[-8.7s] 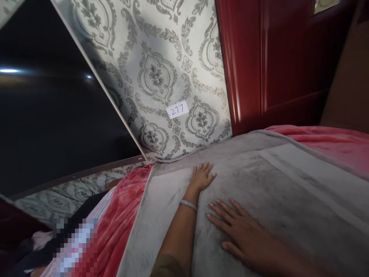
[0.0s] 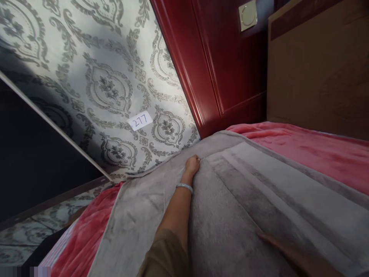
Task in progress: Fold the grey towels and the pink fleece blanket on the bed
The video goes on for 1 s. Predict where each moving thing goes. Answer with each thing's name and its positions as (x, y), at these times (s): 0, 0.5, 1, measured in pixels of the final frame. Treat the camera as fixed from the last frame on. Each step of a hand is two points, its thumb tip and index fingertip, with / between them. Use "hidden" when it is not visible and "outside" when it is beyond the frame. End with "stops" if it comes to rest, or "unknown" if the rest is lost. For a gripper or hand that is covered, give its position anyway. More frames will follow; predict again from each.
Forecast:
grey towel: (254, 212) (255, 212) (261, 218)

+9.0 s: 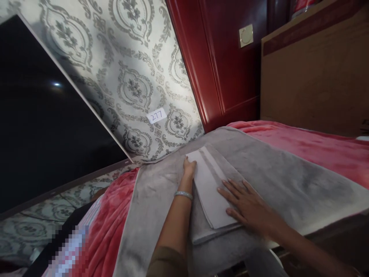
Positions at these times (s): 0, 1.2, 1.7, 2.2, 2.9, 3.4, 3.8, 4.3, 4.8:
grey towel: (212, 194) (212, 190) (208, 188) (211, 187) (197, 120) (214, 201) (218, 202) (221, 201) (218, 206)
right hand: (226, 209)/(217, 191) (229, 211)/(218, 189) (230, 212)/(219, 189) (234, 199)/(232, 179) (245, 135)/(245, 129) (276, 211)/(257, 195) (268, 177)/(265, 174) (251, 172)/(250, 174) unknown

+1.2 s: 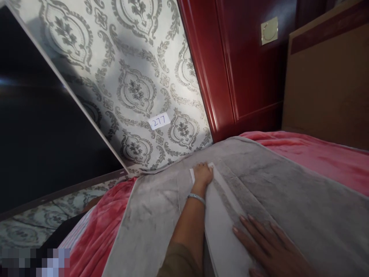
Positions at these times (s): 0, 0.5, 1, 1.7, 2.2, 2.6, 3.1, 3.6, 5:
grey towel: (225, 227) (218, 222) (223, 224) (214, 140) (229, 252) (236, 254) (241, 257) (234, 261) outside
left hand: (215, 167)/(211, 166) (213, 165)/(206, 162) (205, 159)/(201, 158) (151, 123)/(142, 119) (169, 257)/(171, 254) (163, 242)/(164, 237) (173, 237)/(163, 214) (163, 249)/(163, 224) (187, 213)/(181, 200)
right hand: (249, 266)/(234, 231) (250, 266)/(235, 230) (256, 246)/(252, 212) (280, 157)/(277, 147) outside/(292, 246) (310, 220)/(300, 209) (284, 210)/(278, 208) unknown

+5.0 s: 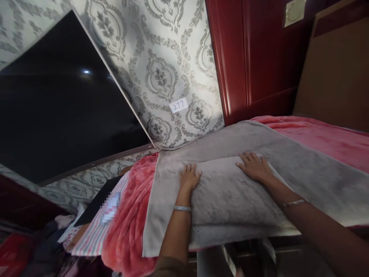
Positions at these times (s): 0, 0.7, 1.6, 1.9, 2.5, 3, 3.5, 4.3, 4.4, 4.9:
left hand: (201, 172)/(196, 165) (206, 186)/(201, 175) (205, 184)/(201, 174) (205, 186)/(201, 175) (206, 186)/(202, 175) (206, 186)/(202, 175) (206, 186)/(202, 175) (198, 203)/(195, 191) (198, 210)/(197, 198) (198, 222)/(201, 209)
right hand: (238, 162)/(240, 155) (213, 189)/(208, 177) (255, 172)/(254, 160) (213, 175)/(208, 164) (248, 162)/(249, 154) (225, 204)/(219, 187) (274, 196)/(270, 179) (225, 198)/(220, 184) (215, 198)/(207, 187) (199, 174)/(196, 166)

